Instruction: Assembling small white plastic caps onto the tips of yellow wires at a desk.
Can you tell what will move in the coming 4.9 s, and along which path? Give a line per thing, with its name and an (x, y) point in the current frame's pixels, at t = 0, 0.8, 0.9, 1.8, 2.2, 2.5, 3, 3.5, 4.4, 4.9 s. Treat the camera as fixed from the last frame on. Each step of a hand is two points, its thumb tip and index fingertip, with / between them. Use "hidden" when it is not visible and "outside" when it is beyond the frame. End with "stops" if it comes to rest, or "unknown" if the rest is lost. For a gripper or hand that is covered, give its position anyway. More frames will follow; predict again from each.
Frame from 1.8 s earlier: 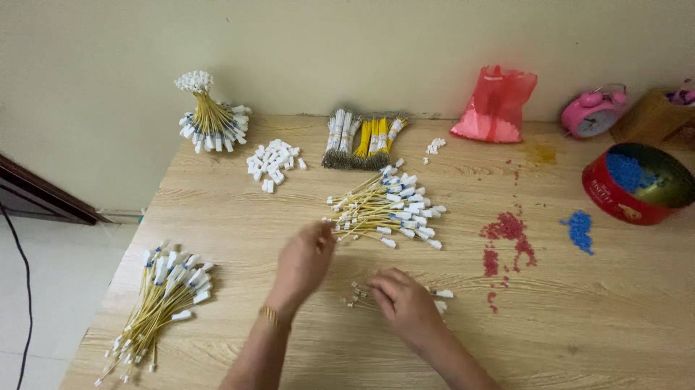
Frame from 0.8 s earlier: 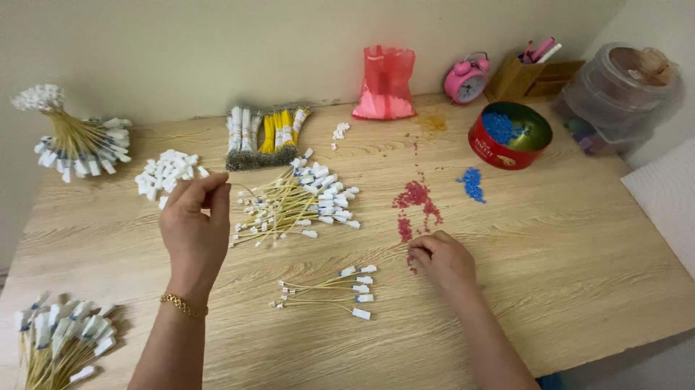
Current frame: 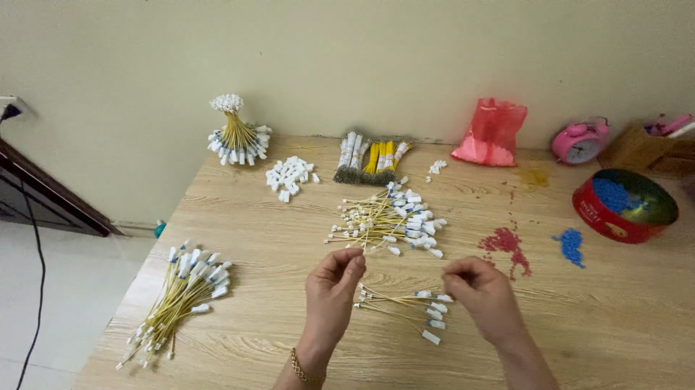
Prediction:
yellow wire with white connector: (377, 248) (387, 279) (386, 280) (391, 281) (394, 284) (391, 284) (394, 284) (398, 280) (394, 285) (398, 290)
left hand: (359, 260)/(362, 253) (372, 275)/(376, 270) (372, 275)/(376, 270) (377, 280)/(370, 263) (379, 285)/(375, 266) (377, 284)/(374, 265) (377, 282)/(376, 264) (372, 279)/(376, 269) (375, 283)/(375, 270) (384, 289)/(381, 270)
right hand: (451, 280)/(450, 275) (409, 273)/(404, 269) (408, 274)/(404, 270) (391, 282)/(385, 274) (388, 286)/(389, 281) (386, 289)/(384, 287) (391, 288)/(387, 277) (419, 269)/(415, 265) (408, 285)/(403, 277) (391, 296)/(388, 287)

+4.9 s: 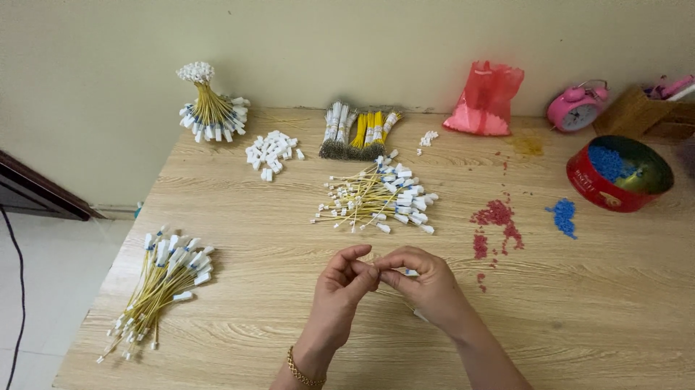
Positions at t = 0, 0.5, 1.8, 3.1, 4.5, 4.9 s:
yellow wire with white connector: hidden hidden hidden (371, 251) (387, 261) (380, 258)
left hand: (373, 270)/(370, 250) (372, 274)/(371, 251) (355, 260)/(352, 241) (350, 265)/(349, 253) (358, 272)/(359, 264) (358, 260)/(360, 250)
right hand: (380, 276)/(376, 268) (385, 278)/(383, 273) (370, 273)/(364, 266) (507, 273)/(509, 274) (491, 267)/(495, 267) (405, 258)/(401, 255)

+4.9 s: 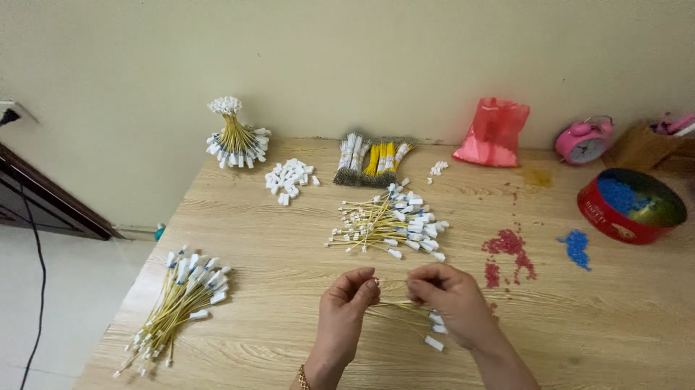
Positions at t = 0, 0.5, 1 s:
right hand: (419, 283)/(415, 280) (391, 289)/(390, 282) (388, 296)/(390, 290)

